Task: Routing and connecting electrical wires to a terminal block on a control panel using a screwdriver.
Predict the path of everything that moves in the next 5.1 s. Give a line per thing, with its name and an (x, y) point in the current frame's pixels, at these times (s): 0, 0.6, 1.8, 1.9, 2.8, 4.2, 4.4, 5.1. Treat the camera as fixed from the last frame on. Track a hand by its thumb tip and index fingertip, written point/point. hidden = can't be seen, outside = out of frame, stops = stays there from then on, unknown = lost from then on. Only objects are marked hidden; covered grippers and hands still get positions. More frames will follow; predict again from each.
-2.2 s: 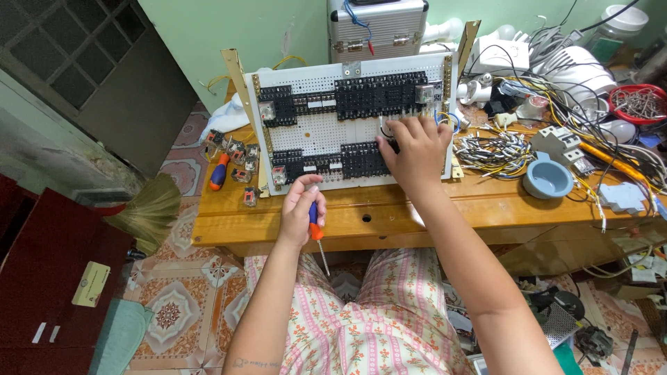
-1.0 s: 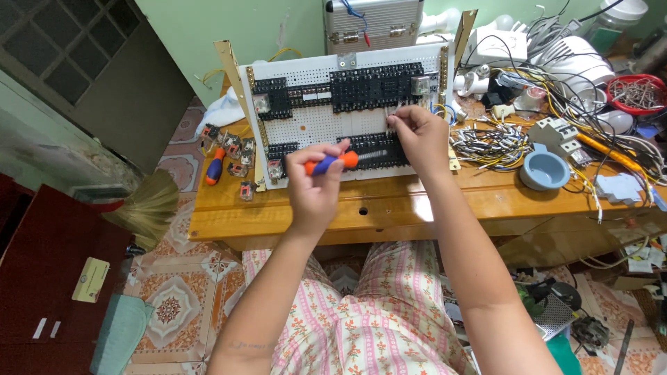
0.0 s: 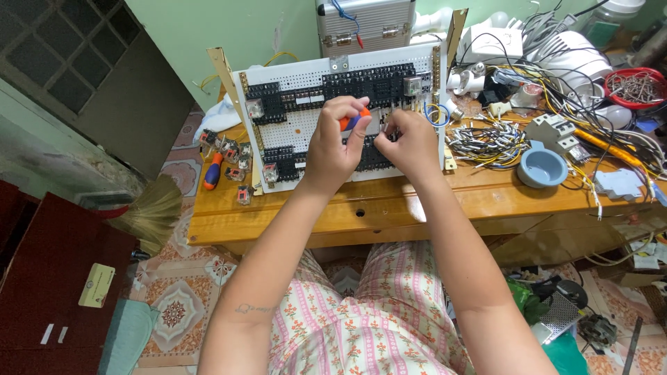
orange and blue screwdriver: (359, 117) hidden hidden hidden (352, 136) (406, 149) (405, 151) (401, 157)
short black wire with white ends: (388, 125) hidden hidden hidden (393, 114) (386, 110) stops
left hand: (368, 118)/(359, 116) (415, 106)/(424, 95) (409, 115)/(411, 81) (407, 110)/(407, 80) (354, 143)/(350, 121) (406, 155)/(410, 155) (425, 155)/(410, 137) (421, 178)/(417, 163)
right hand: (381, 134)/(388, 134) (376, 122)/(377, 117) (391, 115)/(395, 123) (383, 122)/(394, 127) (391, 112)/(393, 112) (387, 105)/(387, 106) (386, 105)/(386, 107) (385, 108)/(383, 110)

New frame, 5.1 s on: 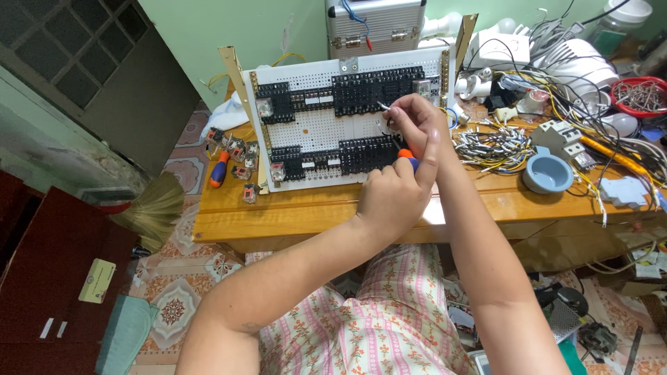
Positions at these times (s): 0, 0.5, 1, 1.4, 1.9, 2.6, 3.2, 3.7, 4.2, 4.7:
orange and blue screwdriver: (406, 156) (403, 154) (402, 150) (377, 187) (330, 259) (336, 280) (340, 284) (339, 286) (329, 267) (330, 269)
short black wire with white ends: (390, 112) (385, 116) (398, 125) (413, 123) (362, 236) (383, 257) (374, 274) (365, 269) (360, 252) (361, 255)
left hand: (426, 177)/(422, 162) (420, 171)/(435, 144) (414, 167)/(417, 138) (388, 192)/(379, 174) (355, 248)/(351, 240) (354, 266)/(357, 259) (359, 270)/(362, 266) (357, 273)/(358, 272) (345, 255)/(344, 255) (348, 254)/(349, 251)
right hand: (391, 108)/(389, 110) (388, 114)/(388, 113) (389, 123)/(382, 108) (411, 119)/(414, 115) (366, 242)/(373, 238) (396, 251)/(373, 246) (377, 290)/(367, 285) (383, 266)/(371, 264) (382, 253)/(374, 253) (380, 259)/(374, 258)

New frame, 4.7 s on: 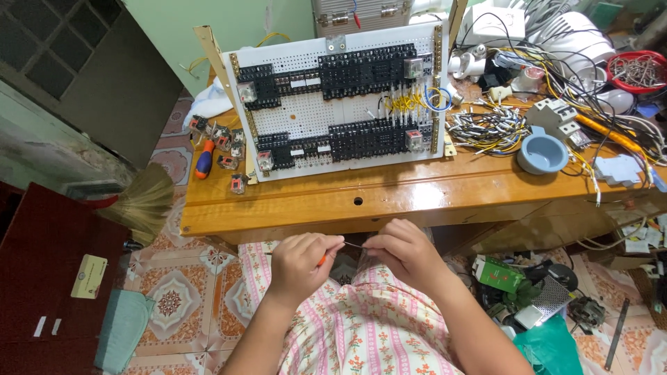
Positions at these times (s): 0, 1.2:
short black wire with white ends: (353, 245) (356, 265)
left hand: (339, 244)/(340, 242) (351, 268)/(350, 258)
right hand: (372, 249)/(366, 247) (367, 270)/(356, 265)

